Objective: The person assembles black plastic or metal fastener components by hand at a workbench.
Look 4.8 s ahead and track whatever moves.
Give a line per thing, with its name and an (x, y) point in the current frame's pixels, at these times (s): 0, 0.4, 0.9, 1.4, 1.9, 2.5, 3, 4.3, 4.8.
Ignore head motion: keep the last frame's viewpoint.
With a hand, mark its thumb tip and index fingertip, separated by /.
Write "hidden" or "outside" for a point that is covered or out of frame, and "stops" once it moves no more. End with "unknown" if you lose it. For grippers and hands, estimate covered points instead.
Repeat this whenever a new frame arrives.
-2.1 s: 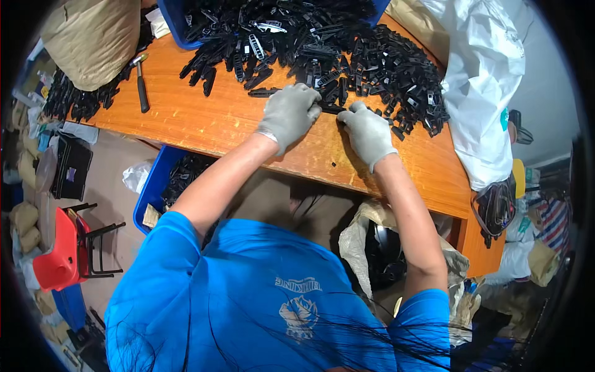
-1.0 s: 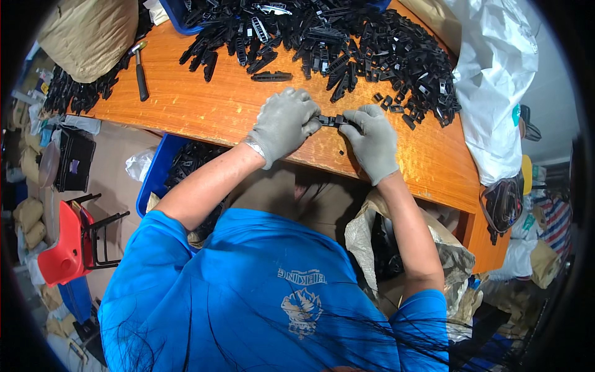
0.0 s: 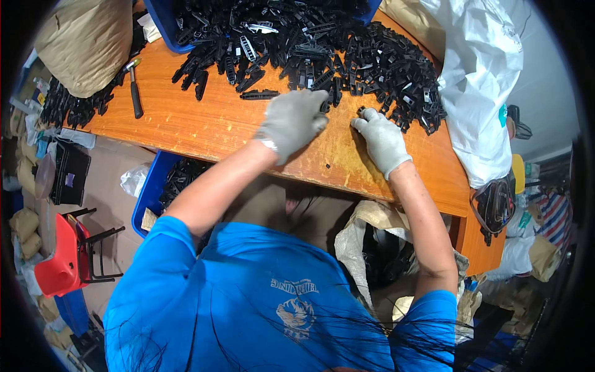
long black plastic clip: (325, 103) (316, 109) (312, 126) (310, 134) (227, 149) hidden hidden hidden hidden
small black plastic cap: (362, 112) (346, 140) (341, 143) (324, 135) (238, 149) hidden hidden hidden hidden
long black plastic clip: (322, 85) (322, 85) (320, 94) (318, 97) (318, 97) (321, 103) (316, 127) hidden hidden
small black plastic cap: hidden (361, 109) (361, 109) (361, 109) (362, 113) (363, 117) (353, 123) hidden hidden
long black plastic clip: (337, 91) (337, 91) (337, 91) (337, 91) (337, 91) (337, 91) (337, 91) (337, 91) (342, 103)
left hand: (322, 119)/(321, 99) (312, 120)/(308, 113) (304, 122)/(310, 115) (301, 135)/(298, 130) (216, 150)/(217, 142) (314, 105)/(311, 101) (305, 132)/(306, 126) (313, 110)/(318, 90) (347, 113)/(334, 103)
right hand: (365, 131)/(357, 124) (342, 143)/(343, 133) (346, 149)/(349, 144) (326, 142)/(327, 136) (339, 132)/(339, 127) (360, 123)/(363, 112) (352, 130)/(353, 122) (372, 121)/(365, 115) (359, 129)/(361, 122)

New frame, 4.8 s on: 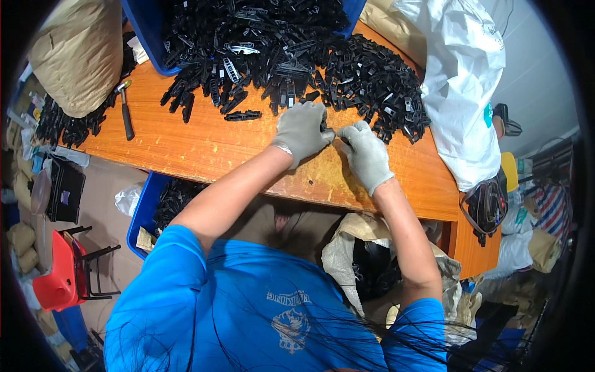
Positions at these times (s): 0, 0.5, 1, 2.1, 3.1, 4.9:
long black plastic clip: (324, 121) (312, 142) (303, 143) hidden hidden hidden
small black plastic cap: (344, 139) (329, 143) (317, 143) hidden hidden hidden
long black plastic clip: (243, 115) (243, 115) (243, 115) (250, 119) (264, 137) hidden
small black plastic cap: hidden hidden hidden (331, 140) (285, 135) hidden
long black plastic clip: hidden (274, 102) (274, 102) (274, 102) (274, 102) (287, 129)
left hand: (329, 130)/(317, 121) (302, 147)/(302, 137) (297, 147)/(294, 141) (250, 119)/(246, 114) (257, 144)/(253, 138) (279, 132)/(284, 122)
right hand: (342, 144)/(343, 138) (327, 151)/(329, 144) (319, 148)/(319, 139) (340, 146)/(332, 140) (286, 141)/(286, 133) (322, 160)/(322, 151)

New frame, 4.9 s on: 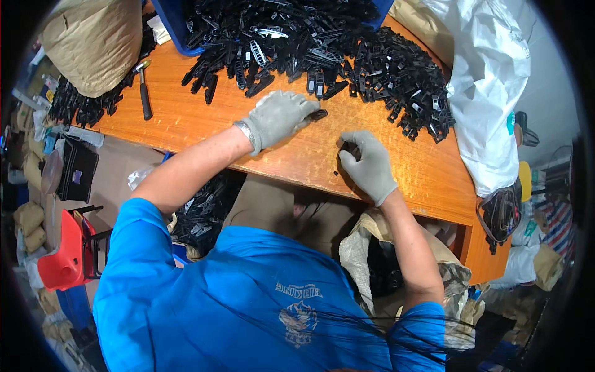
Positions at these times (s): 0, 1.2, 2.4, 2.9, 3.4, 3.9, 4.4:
long black plastic clip: (313, 116) (291, 129) hidden hidden hidden hidden hidden
small black plastic cap: (350, 147) (299, 128) hidden hidden hidden hidden hidden
long black plastic clip: (311, 81) (311, 81) (309, 120) (308, 127) (304, 126) hidden hidden
small black plastic cap: hidden hidden (349, 126) (326, 126) (311, 127) hidden hidden
long black plastic clip: (320, 85) (320, 85) (320, 85) (320, 85) (320, 85) (320, 85) (318, 104)
small black plastic cap: hidden hidden (363, 104) (363, 104) (363, 104) (367, 100) (357, 126)
left hand: (304, 119)/(310, 109) (283, 132)/(279, 129) (303, 127)/(301, 122) (299, 131)/(298, 123) (297, 133)/(294, 128) (280, 104)/(283, 91) (312, 111)/(308, 108)
right hand: (347, 150)/(347, 141) (299, 136)/(299, 130) (342, 130)/(342, 119) (329, 134)/(328, 126) (309, 136)/(314, 133) (360, 103)/(368, 97) (363, 133)/(359, 123)

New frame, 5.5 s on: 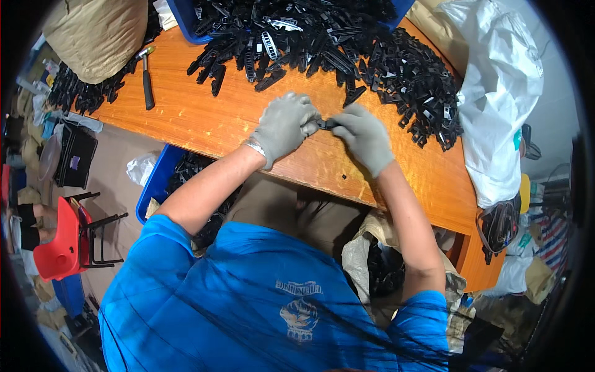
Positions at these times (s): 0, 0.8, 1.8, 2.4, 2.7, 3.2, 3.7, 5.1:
long black plastic clip: (354, 96) (354, 98) (359, 133) (352, 128) (355, 128) (353, 123) hidden hidden
small black plastic cap: hidden (385, 96) (373, 137) (354, 145) (368, 129) (355, 124) hidden hidden
left hand: (315, 126)/(312, 122) (337, 105)/(330, 99) (345, 127)/(343, 115) (343, 141)/(343, 142) (342, 124)/(340, 111) (344, 125)/(341, 120) (254, 130)/(262, 120) (348, 123)/(351, 120)
right hand: (330, 131)/(331, 124) (381, 101)/(384, 94) (372, 142)/(377, 154) (349, 155)/(355, 145) (366, 137)/(371, 128) (355, 131)/(356, 127) (372, 109)/(370, 103) (376, 146)/(376, 138)

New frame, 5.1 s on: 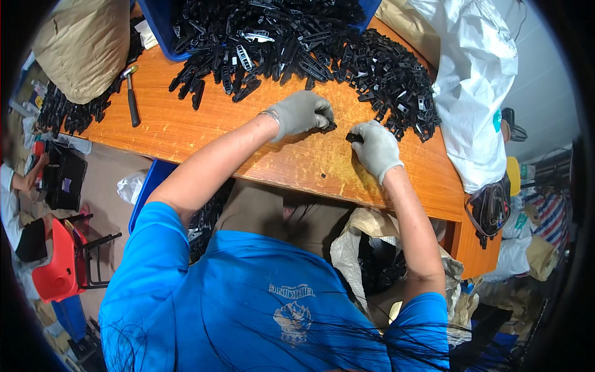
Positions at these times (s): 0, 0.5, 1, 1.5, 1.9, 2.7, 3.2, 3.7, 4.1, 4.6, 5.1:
long black plastic clip: (324, 127) (318, 124) (317, 126) (210, 169) hidden hidden hidden hidden hidden hidden hidden
small black plastic cap: (353, 138) (342, 127) (324, 127) (220, 172) hidden hidden hidden hidden hidden hidden hidden
long black plastic clip: hidden hidden hidden hidden hidden (305, 120) (306, 127) (304, 125) (305, 127) (222, 168) hidden
small black plastic cap: hidden hidden hidden hidden (358, 99) (339, 127) (343, 133) (320, 126) (319, 128) (233, 170) hidden
small black plastic cap: hidden hidden hidden hidden hidden hidden hidden (360, 118) (360, 118) (360, 118) (342, 114)
left hand: (325, 123)/(329, 121) (309, 129)/(307, 122) (314, 132)/(311, 128) (217, 136)/(223, 127) (315, 92)/(310, 85) (296, 112)/(305, 106) (294, 128)/(294, 119) (296, 128)/(293, 122) (297, 128)/(294, 124) (215, 158)/(221, 151) (326, 95)/(329, 92)
right hand: (355, 144)/(354, 136) (342, 134)/(344, 125) (325, 134)/(325, 129) (359, 116)/(357, 112) (364, 97)/(362, 96) (331, 131)/(340, 125) (342, 137)/(345, 130) (320, 133)/(320, 127) (320, 134)/(321, 128) (322, 135)/(320, 131) (342, 117)/(342, 112)

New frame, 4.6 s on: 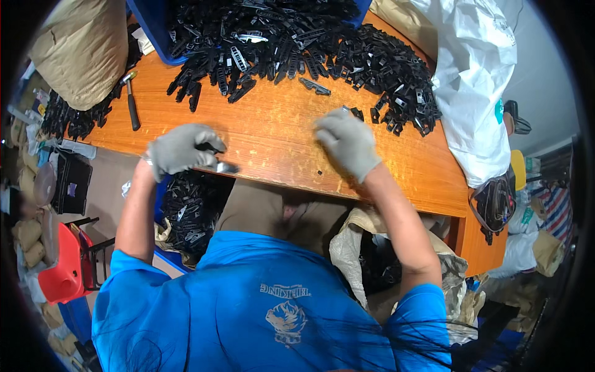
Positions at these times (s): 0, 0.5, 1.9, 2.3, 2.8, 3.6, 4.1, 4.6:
long black plastic clip: (315, 86) hidden (306, 114) (257, 135) hidden hidden hidden hidden
small black plastic cap: (357, 114) (340, 111) (316, 114) (267, 136) hidden hidden hidden hidden
bunch of long black clips: (188, 85) (188, 85) (188, 85) (188, 85) (196, 70) (256, 78) (243, 84) (243, 84)
long black plastic clip: (242, 91) (242, 91) (242, 91) (242, 91) (242, 91) (242, 91) (289, 119) (292, 119)
small black plastic cap: hidden hidden (344, 104) (344, 104) (344, 114) (321, 128) (310, 141) (309, 146)
left hand: (214, 157)/(220, 151) (323, 93)/(327, 90) (301, 116)/(298, 112) (246, 139)/(249, 131) (206, 80)/(189, 61) (266, 90)/(250, 63) (285, 125)/(282, 119) (283, 135)/(289, 124)
right hand: (319, 132)/(318, 128) (340, 115)/(340, 109) (322, 118)/(323, 115) (317, 136)/(319, 131) (360, 123)/(361, 114) (346, 132)/(344, 126) (339, 144)/(332, 138) (333, 150)/(333, 142)

